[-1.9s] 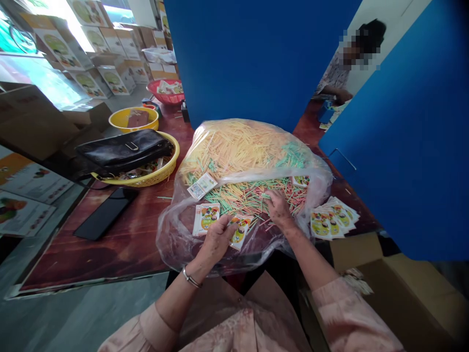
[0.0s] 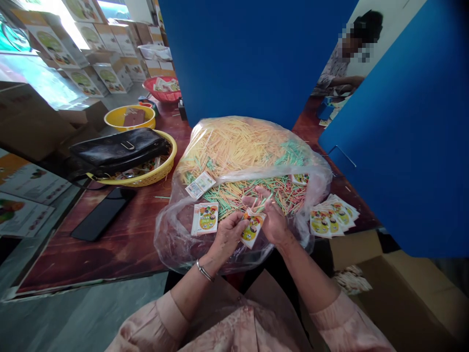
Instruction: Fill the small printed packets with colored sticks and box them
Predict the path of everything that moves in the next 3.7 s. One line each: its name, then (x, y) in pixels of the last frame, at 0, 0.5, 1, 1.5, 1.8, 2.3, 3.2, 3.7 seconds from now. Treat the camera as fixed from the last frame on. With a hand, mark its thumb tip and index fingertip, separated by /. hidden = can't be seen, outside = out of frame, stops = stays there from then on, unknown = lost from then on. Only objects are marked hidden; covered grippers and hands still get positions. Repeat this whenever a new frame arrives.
small printed packet: (251, 229) (252, 232) (282, 217) (308, 218) (323, 219) stops
left hand: (250, 222)/(248, 224) (253, 223)/(251, 223) (255, 222)/(252, 216) (210, 220)/(209, 217) (203, 219)/(197, 217) (207, 217)/(199, 216) (197, 210)/(199, 210) (211, 210)/(209, 209)
right hand: (265, 201)/(251, 198) (260, 211)/(248, 200) (287, 215)/(284, 209) (313, 208)/(316, 199) (274, 215)/(278, 195) (275, 210)/(272, 204) (276, 209)/(271, 209) (276, 203)/(273, 203)

